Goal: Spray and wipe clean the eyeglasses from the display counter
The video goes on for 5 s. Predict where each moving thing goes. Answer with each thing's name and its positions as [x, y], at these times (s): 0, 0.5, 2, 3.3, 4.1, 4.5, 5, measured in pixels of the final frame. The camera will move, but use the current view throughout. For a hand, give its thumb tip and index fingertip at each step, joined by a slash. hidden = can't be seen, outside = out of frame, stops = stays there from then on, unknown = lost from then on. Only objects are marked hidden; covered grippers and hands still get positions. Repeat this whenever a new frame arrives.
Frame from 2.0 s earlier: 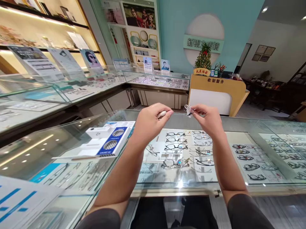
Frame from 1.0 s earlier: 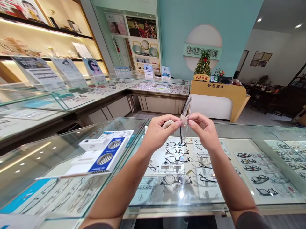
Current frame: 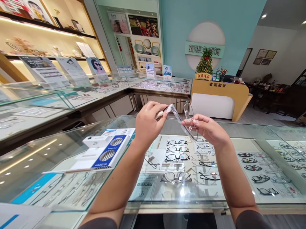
thin-rimmed eyeglasses with tag: [189, 120] [198, 110] [193, 109] [203, 109] [191, 115] [180, 120] [182, 119]
beige cleaning cloth: [159, 115] hidden [200, 168] hidden hidden hidden hidden
small white spray bottle: [148, 130] [148, 130] [148, 130] [151, 121] hidden hidden hidden
left hand: [167, 109]/[167, 108] [187, 126]/[193, 120] [211, 181]/[198, 177] [158, 124]/[155, 123] [160, 107]/[161, 125] [168, 112]/[167, 128] [173, 114]/[169, 131]
right hand: [192, 120]/[195, 124] [202, 113]/[202, 116] [187, 116]/[187, 121] [202, 109]/[203, 112] [191, 114]/[192, 118] [177, 123]/[181, 127] [178, 121]/[182, 125]

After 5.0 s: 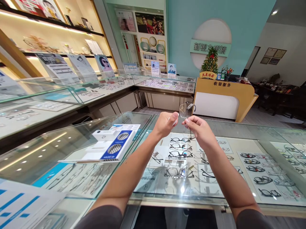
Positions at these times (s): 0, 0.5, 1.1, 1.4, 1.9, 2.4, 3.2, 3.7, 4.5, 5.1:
thin-rimmed eyeglasses with tag: [186, 117] [195, 113] [197, 112] [195, 113] [197, 112] [201, 112] [196, 114] [205, 112] [210, 114] [210, 114]
beige cleaning cloth: hidden hidden hidden hidden hidden [164, 115] [184, 123] [190, 122] [193, 129] [192, 130]
small white spray bottle: [174, 120] [184, 120] [159, 125] [157, 129] stops
left hand: [178, 112]/[173, 128] [184, 119]/[177, 128] [160, 127]/[158, 127] [159, 130]/[156, 129] [152, 119]/[151, 124] [166, 110]/[168, 99] [186, 111]/[180, 116] [192, 119]/[194, 116] [188, 124]/[189, 120] [188, 126]/[177, 131]
right hand: [183, 119]/[186, 122] [192, 112]/[193, 116] [194, 110]/[196, 114] [193, 111]/[195, 114] [195, 110]/[196, 113] [200, 109]/[201, 114] [197, 113]/[198, 118] [205, 109]/[205, 114] [210, 113]/[210, 118] [209, 114]/[210, 118]

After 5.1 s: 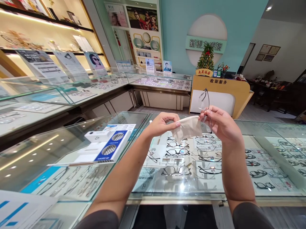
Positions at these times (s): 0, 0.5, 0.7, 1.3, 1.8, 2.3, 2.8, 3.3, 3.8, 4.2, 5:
thin-rimmed eyeglasses with tag: [205, 111] [196, 110] [196, 110] [194, 110] [193, 110] [191, 110] [190, 109] [190, 108] [192, 108] [192, 108] [187, 113]
beige cleaning cloth: [188, 128] [177, 126] [178, 124] [176, 122] [181, 122] [186, 126] [186, 125] [186, 124] [184, 123] [183, 121] [174, 114]
left hand: [184, 124]/[173, 129] [175, 120]/[162, 121] [179, 117]/[166, 119] [180, 114]/[173, 111] [186, 114]/[177, 118] [192, 118]/[185, 120] [193, 120]/[189, 121] [194, 120]/[189, 123] [188, 114]/[191, 120] [193, 119]/[189, 117] [169, 101]/[179, 111]
right hand: [204, 111]/[206, 115] [197, 111]/[198, 115] [197, 110]/[197, 113] [190, 109]/[192, 112] [187, 109]/[190, 113] [188, 109]/[190, 113] [187, 110]/[190, 113] [188, 108]/[191, 114] [189, 109]/[192, 114] [189, 109]/[192, 114] [184, 114]/[188, 119]

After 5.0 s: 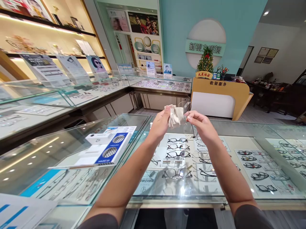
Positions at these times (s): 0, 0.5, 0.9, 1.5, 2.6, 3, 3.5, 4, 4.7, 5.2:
thin-rimmed eyeglasses with tag: [187, 115] [184, 116] [183, 118] [182, 120] [184, 120] [178, 122] [190, 118] [186, 121] [180, 110] [182, 108]
beige cleaning cloth: [175, 116] [173, 116] [175, 118] [174, 114] [176, 115] [172, 120] [163, 112] [172, 125] [153, 115] [152, 117]
left hand: [170, 104]/[179, 113] [171, 103]/[176, 115] [180, 109]/[179, 115] [181, 116]/[178, 114] [182, 119]/[179, 112] [180, 115]/[172, 122] [167, 107]/[169, 106] [189, 128]/[184, 108] [175, 112]/[159, 97] [175, 113]/[160, 101]
right hand: [185, 116]/[189, 121] [181, 120]/[186, 124] [180, 121]/[185, 125] [178, 122]/[183, 127] [185, 123]/[188, 129] [178, 130]/[182, 135] [193, 122]/[196, 126] [193, 125]/[196, 130] [187, 124]/[195, 108] [194, 114]/[200, 105]

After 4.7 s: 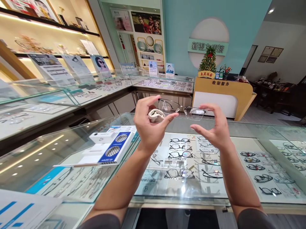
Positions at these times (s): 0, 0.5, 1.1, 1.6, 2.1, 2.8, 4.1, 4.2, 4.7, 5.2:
right hand: [190, 125]/[198, 108] [198, 115]/[204, 105] [196, 114]/[202, 105] [196, 116]/[201, 105] [197, 115]/[203, 105] [198, 114]/[204, 104] [201, 117]/[207, 106] [200, 117]/[206, 105] [196, 115]/[200, 103] [200, 115]/[207, 100]

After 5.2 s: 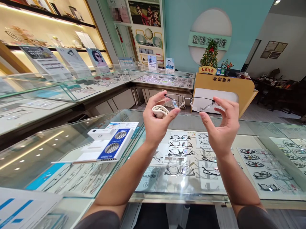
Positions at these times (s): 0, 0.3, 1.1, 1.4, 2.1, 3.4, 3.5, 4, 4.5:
thin-rimmed eyeglasses with tag: [188, 102] [188, 104] [184, 104] [184, 103] [185, 105] [183, 108] [183, 108] [184, 107] [180, 132]
beige cleaning cloth: [160, 112] [162, 113] [160, 119] [157, 117] [159, 116] [156, 119] [156, 118] [156, 113] hidden
left hand: [181, 110]/[166, 93] [181, 109]/[167, 95] [181, 113]/[158, 98] [179, 115]/[156, 97] [181, 116]/[161, 96] [182, 116]/[159, 101] [180, 114]/[160, 100] [175, 109]/[166, 99] unknown
right hand: [202, 111]/[210, 96] [200, 112]/[209, 98] [207, 103]/[204, 100] [209, 104]/[206, 100] [209, 104]/[206, 104] [207, 104]/[203, 109] [208, 104]/[203, 109] [211, 106]/[206, 112] [186, 128]/[180, 124]

